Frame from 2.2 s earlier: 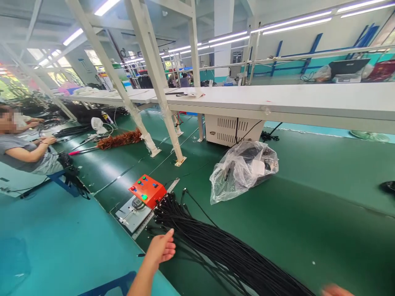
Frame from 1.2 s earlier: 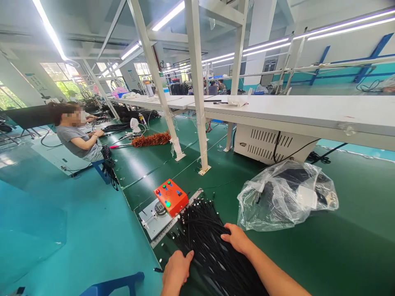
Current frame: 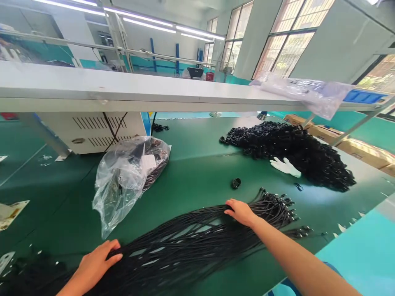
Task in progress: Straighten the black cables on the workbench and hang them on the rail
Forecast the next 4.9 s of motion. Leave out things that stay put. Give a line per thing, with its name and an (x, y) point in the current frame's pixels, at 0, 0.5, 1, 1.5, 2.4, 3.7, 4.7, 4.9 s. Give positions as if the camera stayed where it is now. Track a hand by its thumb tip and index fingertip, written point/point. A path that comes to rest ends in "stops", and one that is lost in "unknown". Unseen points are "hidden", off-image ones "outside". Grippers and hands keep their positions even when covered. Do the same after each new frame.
long bundle of black cables: (173, 251) (200, 237) (212, 223) (242, 208) (201, 241) (211, 239) outside (115, 288)
small coiled black cable: (236, 183) (236, 183) (236, 183) (252, 168) (263, 161) stops
left hand: (113, 255)/(117, 254) (211, 213)/(208, 211) (223, 189)/(220, 189) (248, 172)/(243, 166) (230, 222)/(230, 223) (213, 240)/(214, 236) outside outside
right hand: (230, 218)/(228, 210) (250, 206)/(247, 202) (263, 195)/(259, 193) (261, 191)/(259, 188) (275, 214)/(264, 207) (259, 221)/(253, 220) (105, 273)/(99, 270) (109, 258)/(101, 257)

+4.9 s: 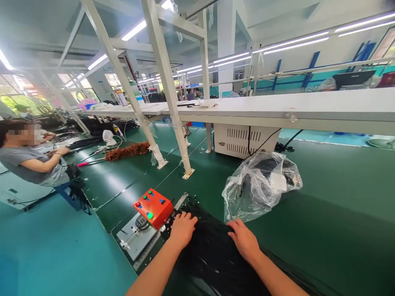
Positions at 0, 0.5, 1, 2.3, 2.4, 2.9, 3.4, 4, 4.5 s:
long bundle of black cables: (238, 270) (233, 269) (214, 267) outside outside outside outside outside outside
left hand: (197, 227)/(196, 223) (178, 245)/(172, 229) (157, 270)/(155, 266) outside outside outside outside outside outside
right hand: (235, 238)/(228, 231) (203, 234)/(200, 231) (212, 228)/(211, 221) unknown

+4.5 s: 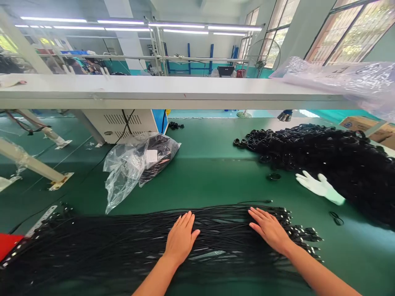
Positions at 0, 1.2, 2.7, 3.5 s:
long bundle of black cables: (162, 247) (157, 257) (130, 252) (101, 261)
left hand: (194, 234)/(194, 219) (63, 260)/(67, 254) (17, 277)/(19, 271) (52, 247)/(56, 246)
right hand: (253, 229)/(249, 215) (154, 230)/(151, 221) (123, 285)/(112, 273) (78, 232)/(76, 231)

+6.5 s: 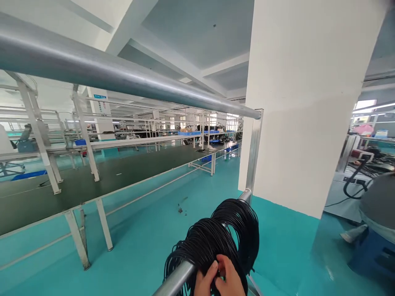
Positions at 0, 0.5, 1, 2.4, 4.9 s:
arched bundle of black cables: (188, 253) (198, 256) (195, 261) (183, 273) hidden
left hand: (213, 260)/(213, 256) (214, 257)/(214, 257) (212, 261)/(209, 260) (206, 268)/(204, 275) unknown

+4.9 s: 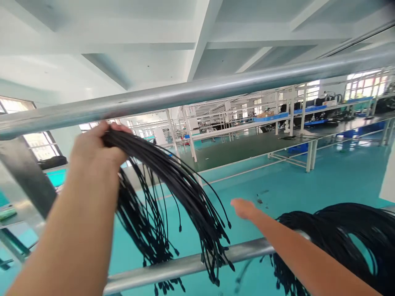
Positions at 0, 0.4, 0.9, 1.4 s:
arched bundle of black cables: (114, 138) (149, 137) (188, 62) hidden
left hand: (108, 126)/(105, 123) (146, 125)/(142, 122) (179, 32)/(172, 18) unknown
right hand: (229, 195)/(230, 192) (179, 245)/(170, 249) (380, 140)/(263, 177) unknown

